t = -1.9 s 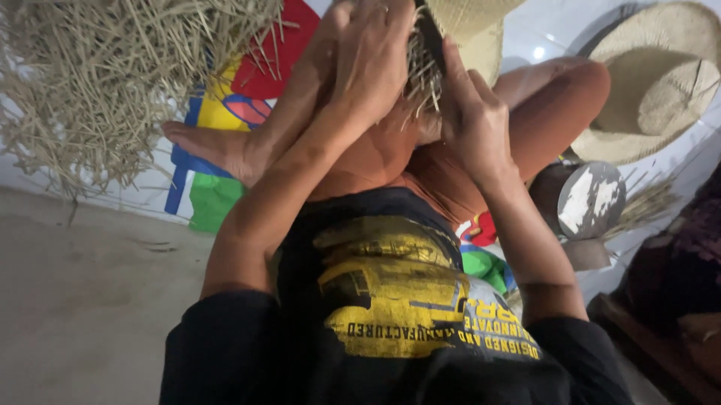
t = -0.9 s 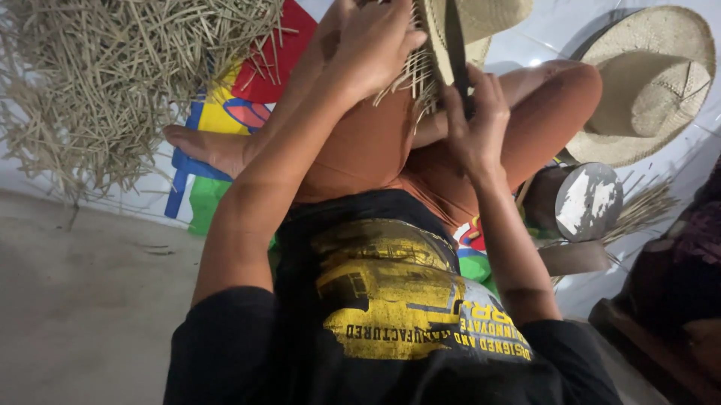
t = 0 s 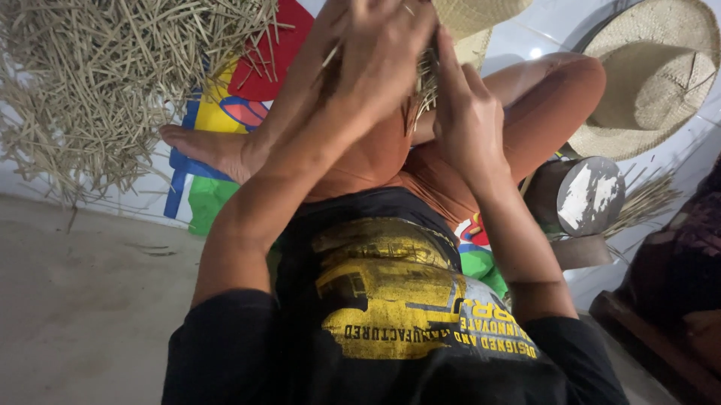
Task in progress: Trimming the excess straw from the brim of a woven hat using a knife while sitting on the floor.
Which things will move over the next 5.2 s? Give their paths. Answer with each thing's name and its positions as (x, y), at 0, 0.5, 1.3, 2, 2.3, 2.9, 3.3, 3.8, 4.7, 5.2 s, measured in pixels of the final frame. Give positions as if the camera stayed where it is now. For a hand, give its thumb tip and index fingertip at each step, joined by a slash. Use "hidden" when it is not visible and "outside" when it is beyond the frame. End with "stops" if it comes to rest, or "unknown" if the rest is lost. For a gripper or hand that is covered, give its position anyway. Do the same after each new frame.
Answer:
woven straw hat with fringed brim: (470, 20) (457, 29) (467, 23) (463, 24) (464, 23) (462, 31) (474, 19) (474, 22) (468, 34) (473, 23)
dark-bladed knife: (437, 45) (476, 54) (438, 48) (430, 41) (431, 38) (481, 54) (459, 50) (443, 37) (504, 53) (472, 59)
left hand: (418, 29)/(435, 5) (348, 9)/outside (408, 17)/(413, 3) (398, 16)/outside (396, 21)/outside (302, 14)/(305, 11) (416, 32)/outside (418, 10)/outside outside/(366, 5) (422, 34)/(424, 20)
right hand: (445, 83)/(446, 31) (458, 89)/(480, 60) (449, 96)/(456, 47) (444, 80)/(444, 37) (452, 91)/(451, 37) (466, 86)/(486, 49) (448, 80)/(464, 46) (456, 89)/(458, 37) (497, 71)/(517, 22) (471, 94)/(486, 50)

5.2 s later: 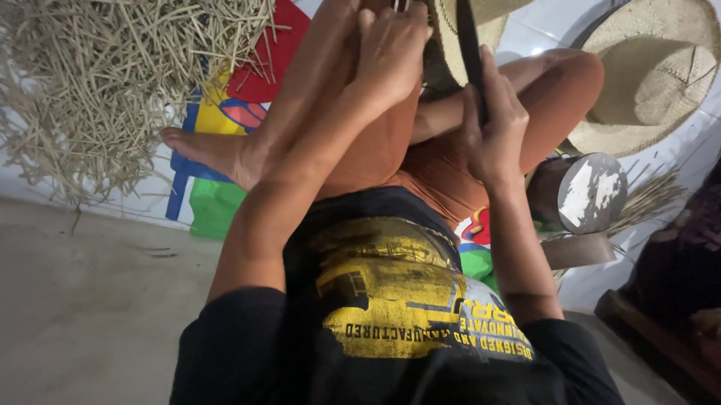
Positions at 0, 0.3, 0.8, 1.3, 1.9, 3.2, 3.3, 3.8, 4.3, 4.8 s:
woven straw hat with fringed brim: (473, 23) (475, 25) (472, 24) (454, 22) (482, 5) outside outside outside outside outside
dark-bladed knife: (472, 58) (452, 47) (450, 43) (464, 39) (546, 53) (560, 17) (563, 13) (592, 13) (552, 31) (541, 24)
left hand: (421, 34)/(424, 19) (420, 21)/outside (417, 20)/outside (385, 39)/(386, 23) (459, 63)/(456, 57) (517, 42)/(503, 30) (507, 32)/(495, 31) (501, 5)/(506, 10) (511, 14)/(516, 13) (510, 12)/(514, 9)
right hand: (471, 95)/(485, 50) (461, 92)/(470, 47) (462, 88)/(467, 42) (468, 73)/(475, 19) (510, 81)/(532, 32) (513, 52)/(507, 57) (517, 48)/(513, 52) (589, 33)/outside (561, 52)/(543, 1) (548, 49)/outside

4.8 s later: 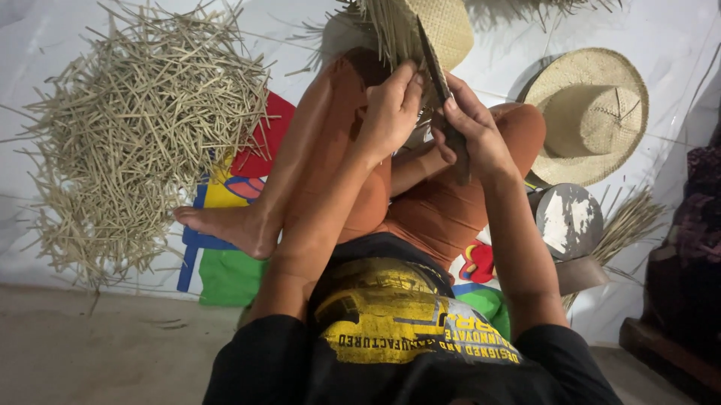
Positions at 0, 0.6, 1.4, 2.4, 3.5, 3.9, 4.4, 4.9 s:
woven straw hat with fringed brim: (426, 34) (413, 39) (444, 42) (421, 38) (427, 34) (418, 31) (418, 35) (438, 36)
dark-bladed knife: (440, 88) (424, 99) (455, 90) (434, 92) (442, 85) (438, 89) (434, 88) (454, 85)
left hand: (417, 83)/(421, 81) (395, 72)/(403, 86) (289, 107)/(273, 76) (410, 83)/(412, 70) (405, 74)/(414, 83) (411, 76)/(421, 73) (406, 79)/(412, 72) (286, 56)/(274, 28)
right hand: (447, 103)/(435, 71) (426, 112)/(422, 79) (469, 97)/(441, 81) (437, 101)/(426, 77) (452, 86)/(426, 67) (448, 98)/(431, 72) (438, 96)/(425, 71) (459, 101)/(448, 74)

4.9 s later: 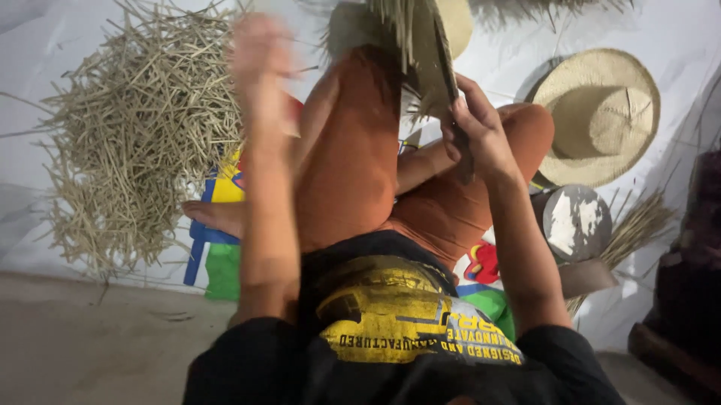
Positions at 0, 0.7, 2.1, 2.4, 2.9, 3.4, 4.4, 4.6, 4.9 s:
woven straw hat with fringed brim: (434, 36) (416, 33) (416, 35) (407, 28) (403, 26) (392, 39) (388, 45) stops
dark-bladed knife: (451, 84) (439, 78) (430, 82) (428, 76) (422, 81) (418, 96) (412, 107) stops
left hand: (284, 58)/(272, 31) (413, 72)/(432, 76) (371, 73)/(378, 82) (409, 88)/(411, 82) (402, 79)/(413, 71) (373, 73)/(382, 76) (390, 110)/(386, 126) (377, 116)/(376, 127) (365, 111)/(366, 119)
right hand: (455, 100)/(444, 74) (448, 81)/(425, 63) (440, 88)/(421, 65) (437, 85)/(418, 64) (428, 92)/(417, 66) (417, 107)/(409, 78) (418, 117)/(407, 91) (422, 113)/(410, 89) (424, 112)/(410, 88)

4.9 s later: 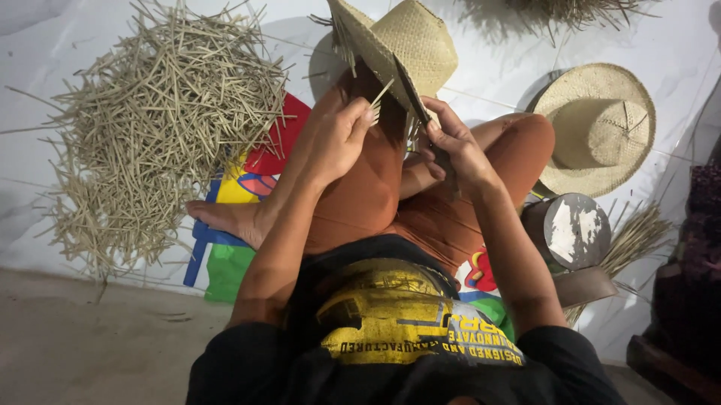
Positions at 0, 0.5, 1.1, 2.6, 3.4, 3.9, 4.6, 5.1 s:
dark-bladed knife: (421, 115) (420, 118) (418, 122) (426, 105) (410, 117) (413, 119) (417, 118) (416, 101)
left hand: (372, 117)/(374, 124) (366, 119)/(368, 124) (374, 113)/(369, 136) (403, 93)/(405, 99) (370, 90)/(378, 104) (366, 104)/(377, 102) (239, 92)/(202, 64) (391, 95)/(403, 99)
right hand: (431, 120)/(417, 95) (429, 122)/(415, 98) (418, 132)/(404, 105) (439, 109)/(422, 87) (410, 126)/(400, 100) (424, 122)/(409, 99) (423, 119)/(404, 100) (426, 101)/(403, 88)

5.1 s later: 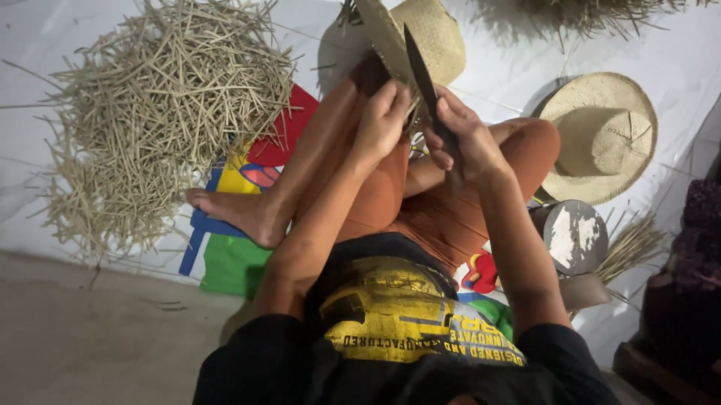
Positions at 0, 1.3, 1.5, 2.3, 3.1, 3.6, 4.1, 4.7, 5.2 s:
woven straw hat with fringed brim: (419, 47) (434, 48) (418, 39) (414, 38) (410, 44) (403, 52) (410, 50) (411, 56) (413, 54)
dark-bladed knife: (429, 97) (440, 104) (424, 92) (426, 93) (409, 102) (406, 107) (418, 116) (425, 125) (420, 120)
left hand: (403, 90)/(414, 95) (272, 58)/(250, 40) (378, 79)/(389, 87) (402, 83)/(409, 75) (387, 89)/(393, 100) (387, 108)/(386, 118) (378, 102)/(387, 103) (374, 105)/(382, 105) (376, 108)/(385, 113)
right hand: (441, 98)/(417, 84) (449, 108)/(429, 88) (436, 91)/(408, 81) (434, 101)/(419, 79) (416, 109)/(403, 91) (421, 113)/(404, 98) (429, 116)/(414, 93) (433, 121)/(416, 101) (432, 124)/(419, 102)

